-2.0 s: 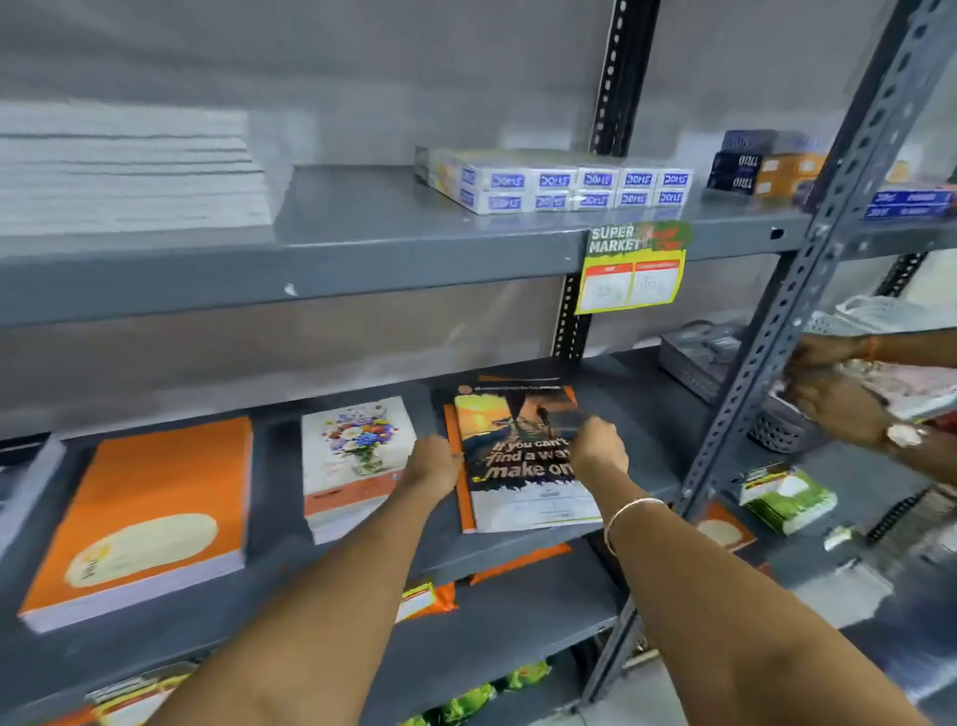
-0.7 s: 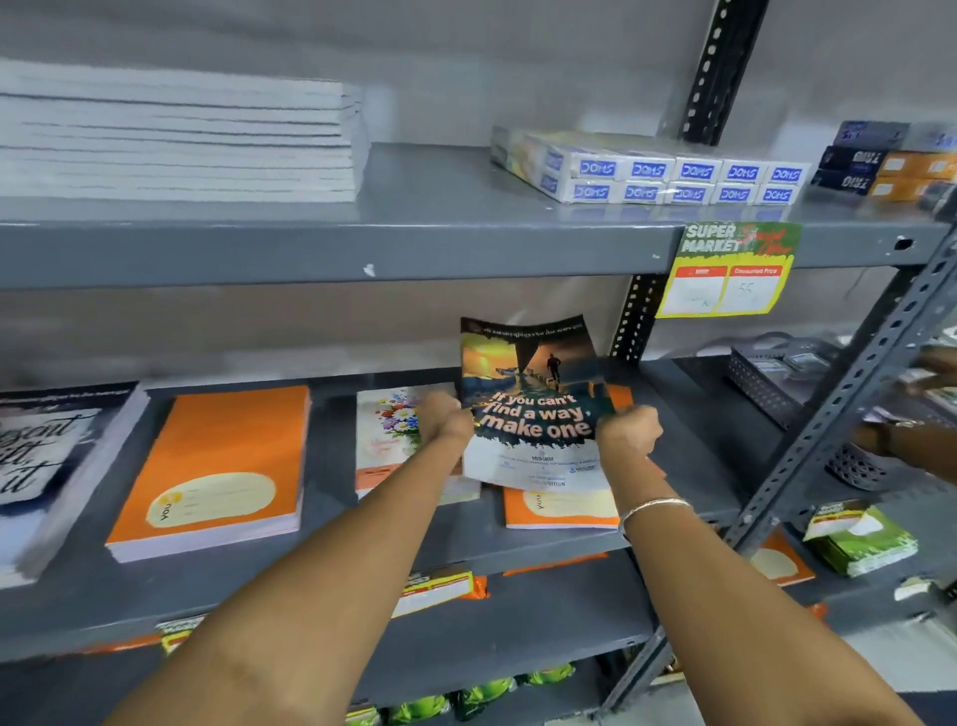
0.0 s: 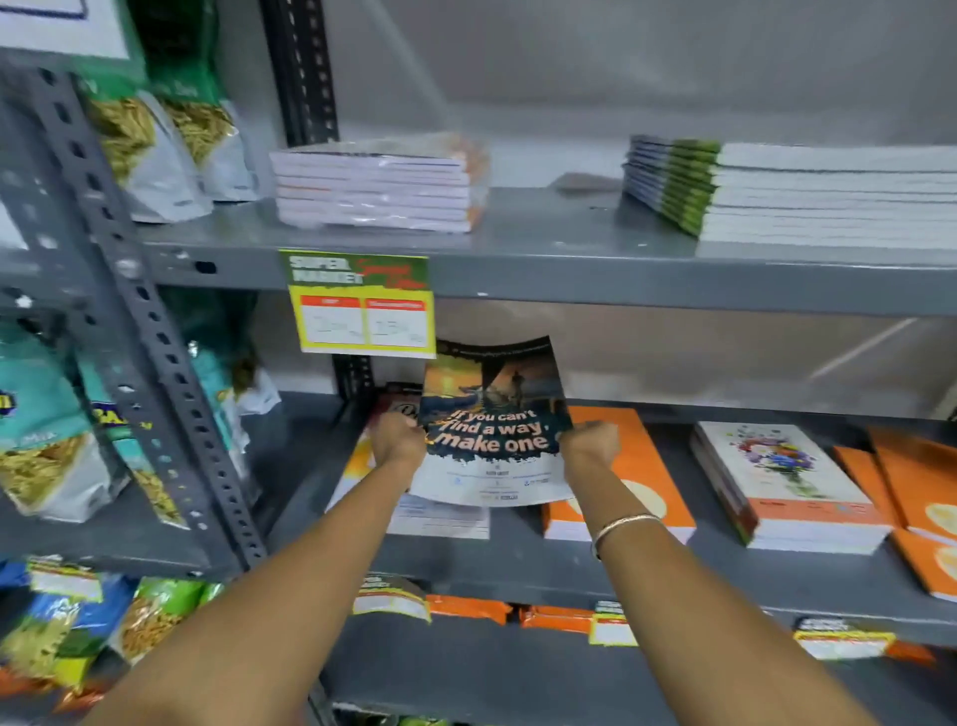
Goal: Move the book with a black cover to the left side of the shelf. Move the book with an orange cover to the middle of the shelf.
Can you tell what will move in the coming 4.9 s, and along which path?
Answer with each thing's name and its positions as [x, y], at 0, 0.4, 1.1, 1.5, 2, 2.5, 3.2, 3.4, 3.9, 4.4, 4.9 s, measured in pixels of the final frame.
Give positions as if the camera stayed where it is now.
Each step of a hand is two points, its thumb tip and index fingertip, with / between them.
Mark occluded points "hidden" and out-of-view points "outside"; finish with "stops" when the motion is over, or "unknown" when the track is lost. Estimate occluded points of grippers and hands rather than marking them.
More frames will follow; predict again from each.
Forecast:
black book with 'find a way, make one' cover: [490, 422] [429, 464] [431, 466] [430, 460] [402, 455] stops
orange notebook with oval label: [923, 482] [923, 482] [923, 482] [923, 482] [923, 482] [923, 482] [898, 504] [903, 483] [728, 411] [583, 448] [572, 461]
left hand: [412, 430]/[412, 438] [340, 474]/[347, 482] [343, 467]/[345, 468] [344, 468]/[345, 464] [445, 412]/[448, 414] [807, 441]/[807, 467] [926, 505]/[898, 501] [930, 483]/[898, 482] [733, 430]/[734, 440] [574, 479]/[580, 490] [557, 494]/[554, 501]
right hand: [564, 439]/[566, 429] [481, 472]/[489, 473] [478, 480]/[490, 483] [477, 479]/[489, 482] [566, 418]/[575, 441] outside outside outside [863, 443]/[894, 451] [689, 469]/[714, 476] [669, 495]/[679, 503]

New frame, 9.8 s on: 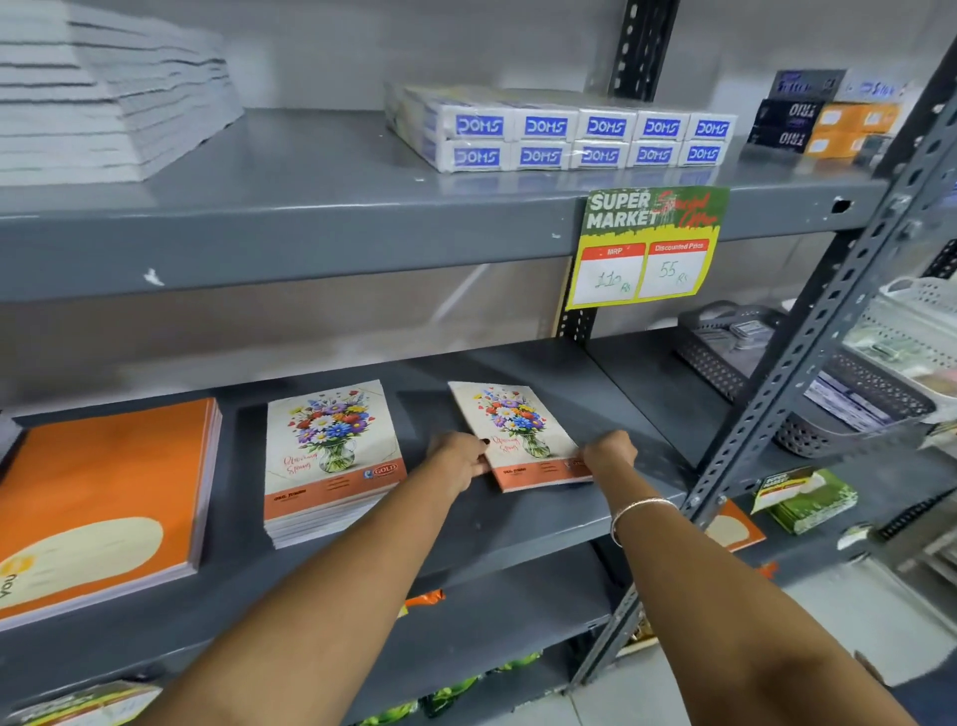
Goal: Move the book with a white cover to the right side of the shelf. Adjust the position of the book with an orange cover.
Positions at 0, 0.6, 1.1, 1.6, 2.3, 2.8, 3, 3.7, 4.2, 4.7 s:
orange notebook with oval label: [93, 501] [93, 501] [93, 501] [93, 501] [93, 501] [93, 501] [93, 501] [93, 501] [93, 501] [113, 494]
white notebook with flower vase cover: [517, 433] [379, 402] [356, 428] [353, 431] [348, 432] [344, 434] [343, 436] [341, 437] stops
left hand: [487, 456]/[488, 449] [301, 436]/[299, 429] [271, 460]/[266, 459] [288, 464]/[269, 445] [285, 523]/[269, 450] [287, 525]/[283, 470] [286, 525]/[284, 475] [291, 523]/[274, 455] [236, 519]/[213, 440] outside
right hand: [588, 453]/[599, 451] [421, 413]/[448, 414] [398, 444]/[410, 443] [388, 448]/[396, 437] [389, 495]/[392, 442] [392, 495]/[399, 469] [390, 494]/[397, 469] [395, 499]/[399, 448] [334, 478]/[354, 394] [169, 590]/[189, 503]

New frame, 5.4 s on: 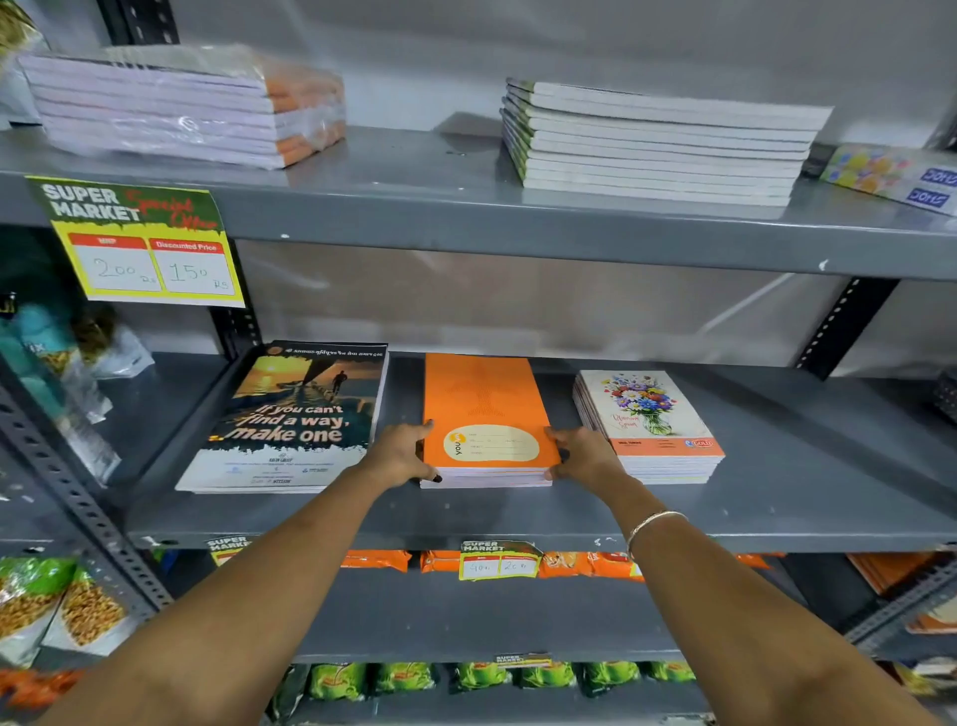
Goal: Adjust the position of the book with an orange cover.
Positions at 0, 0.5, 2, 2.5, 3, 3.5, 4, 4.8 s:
left hand: [437, 481]/[425, 421] [435, 480]/[433, 445] [439, 475]/[425, 421] [440, 473]/[425, 422] [435, 475]/[424, 424] [432, 476]/[419, 419] [436, 476]/[429, 438] [419, 458]/[389, 407]
right hand: [545, 478]/[548, 435] [541, 476]/[546, 453] [545, 475]/[545, 430] [546, 474]/[547, 434] [546, 473]/[546, 438] [546, 475]/[547, 445] [546, 476]/[547, 452] [527, 453]/[545, 392]

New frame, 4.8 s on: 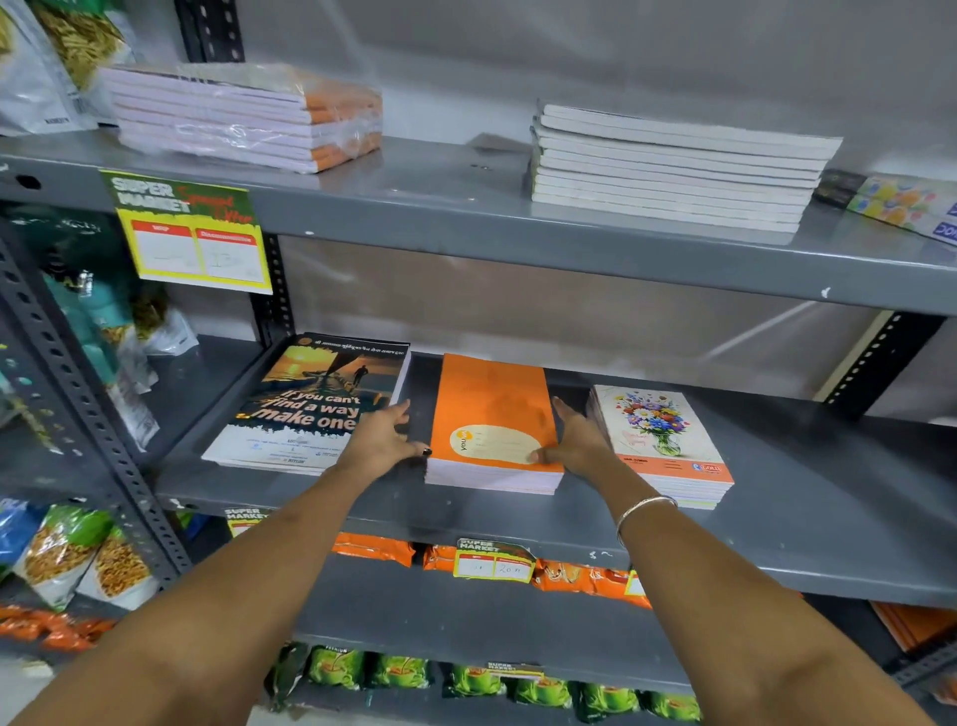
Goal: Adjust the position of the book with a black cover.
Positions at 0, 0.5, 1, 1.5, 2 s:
left hand: [425, 454]/[402, 403] [238, 466]/[242, 401] [226, 455]/[235, 434] stops
right hand: [530, 459]/[554, 401] [346, 471]/[365, 416] [337, 466]/[373, 436] [344, 467]/[371, 440] [348, 469]/[370, 444]

